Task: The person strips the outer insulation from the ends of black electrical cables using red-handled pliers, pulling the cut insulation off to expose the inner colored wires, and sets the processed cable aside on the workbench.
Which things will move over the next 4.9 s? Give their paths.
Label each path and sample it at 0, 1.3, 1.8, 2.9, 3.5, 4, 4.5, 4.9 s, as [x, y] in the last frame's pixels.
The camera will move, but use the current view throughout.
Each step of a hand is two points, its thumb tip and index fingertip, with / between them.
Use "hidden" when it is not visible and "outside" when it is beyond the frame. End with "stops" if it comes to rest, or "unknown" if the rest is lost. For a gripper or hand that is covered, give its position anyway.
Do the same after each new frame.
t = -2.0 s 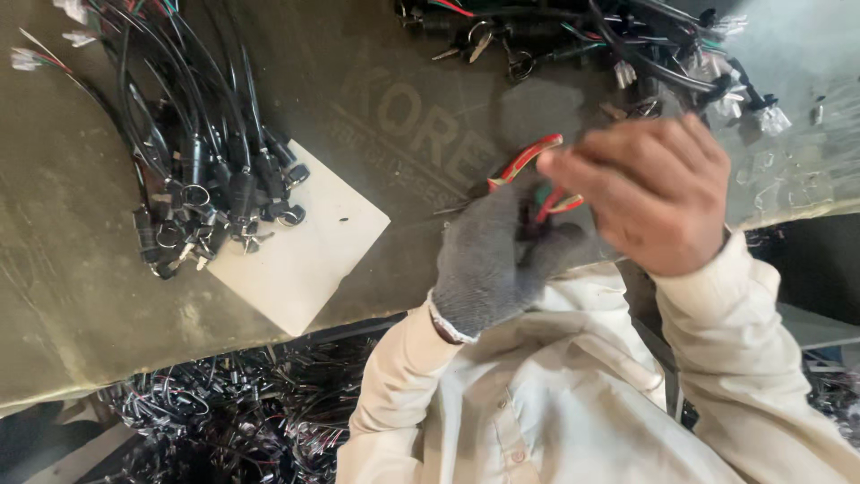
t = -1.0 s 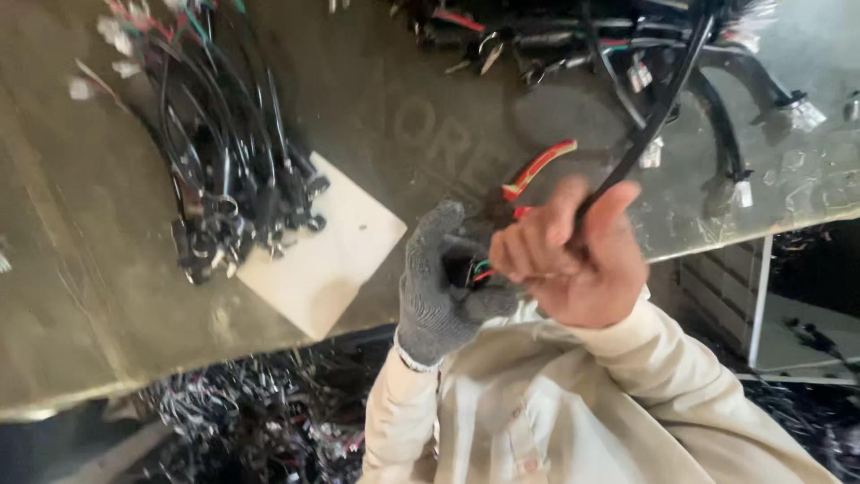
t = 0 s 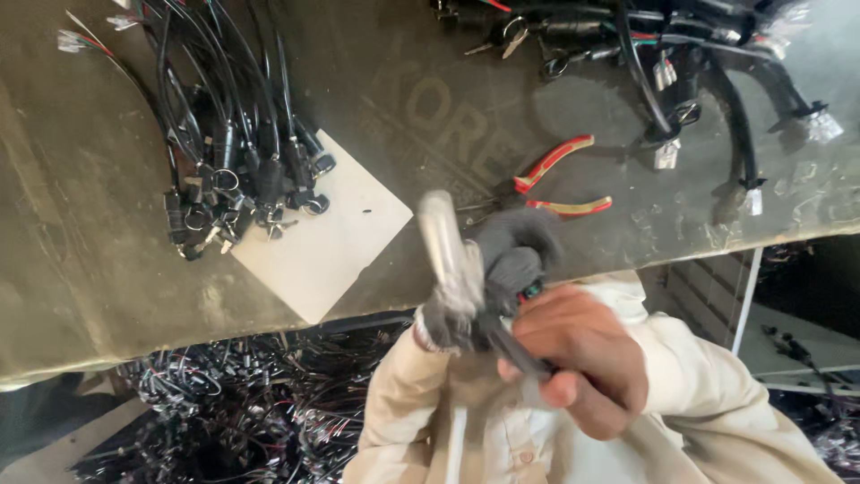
black cable with key switch: [517, 352] [445, 198] [421, 252] [390, 254] [384, 200] [459, 320] [412, 159] [460, 153]
left hand: [493, 242]/[495, 220] [443, 235]/[472, 204] [467, 258]/[455, 236] [506, 272]/[489, 245] [491, 264]/[489, 213] [509, 336]/[511, 304] [461, 257]/[468, 220] [464, 264]/[469, 239]
right hand: [538, 385]/[516, 359] [519, 215]/[496, 156] [499, 265]/[531, 219] [511, 282]/[504, 239] [516, 273]/[508, 279] [514, 325]/[516, 326] [496, 290]/[498, 229] [540, 224]/[558, 177]

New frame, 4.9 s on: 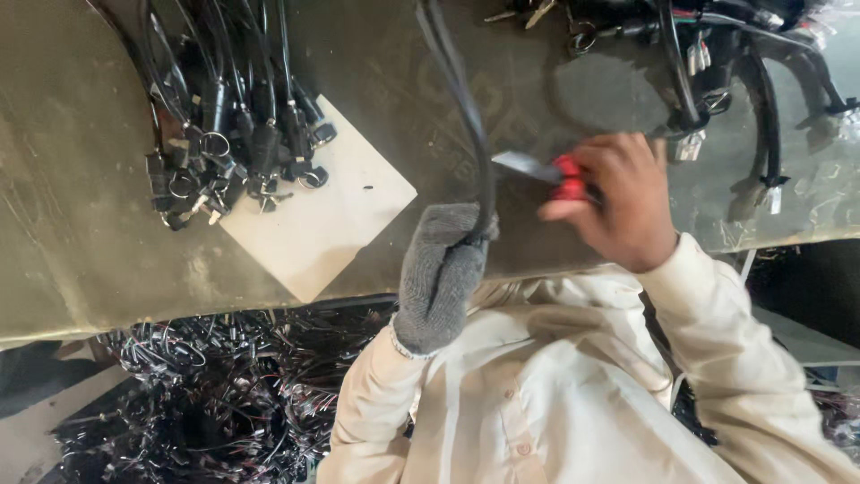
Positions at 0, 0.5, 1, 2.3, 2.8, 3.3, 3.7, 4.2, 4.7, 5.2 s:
red-handled pliers: [571, 177] [547, 243] [532, 235] [542, 250] [568, 176] stops
black cable with key switch: [474, 128] [565, 169] [502, 149] [595, 181] hidden hidden hidden hidden hidden hidden
black cable with key switch: hidden hidden hidden hidden hidden outside [570, 33] [543, 195] [482, 396] [528, 260]
black cable with key switch: hidden hidden hidden hidden hidden hidden [488, 42] [472, 122] stops
left hand: [470, 248]/[477, 222] [502, 283]/[493, 228] [505, 271]/[461, 207] [504, 292]/[493, 223] [325, 165]/[190, 113] [497, 222]/[481, 162] [500, 183]/[456, 110] [525, 304]/[539, 261] [512, 252]/[533, 225] [494, 317]/[513, 293]
right hand: [550, 210]/[572, 161] [507, 239]/[536, 217] [521, 255]/[524, 213] [497, 251]/[525, 227] unknown

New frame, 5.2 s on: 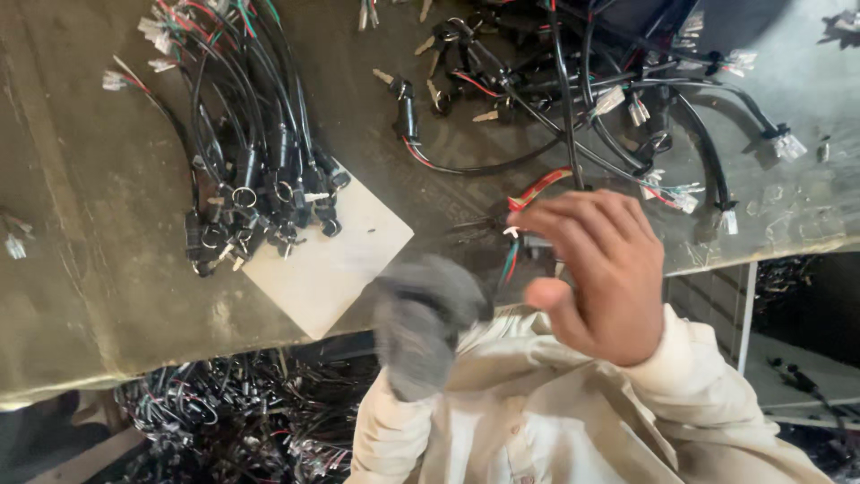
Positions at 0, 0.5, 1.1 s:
black cable with key switch: [500, 276] [590, 339] [438, 265]
left hand: [473, 322]/[492, 306] [555, 339]/[554, 326] [501, 269]/[473, 239]
right hand: [518, 320]/[514, 264] [762, 318]/[757, 335] [513, 283]/[511, 241]

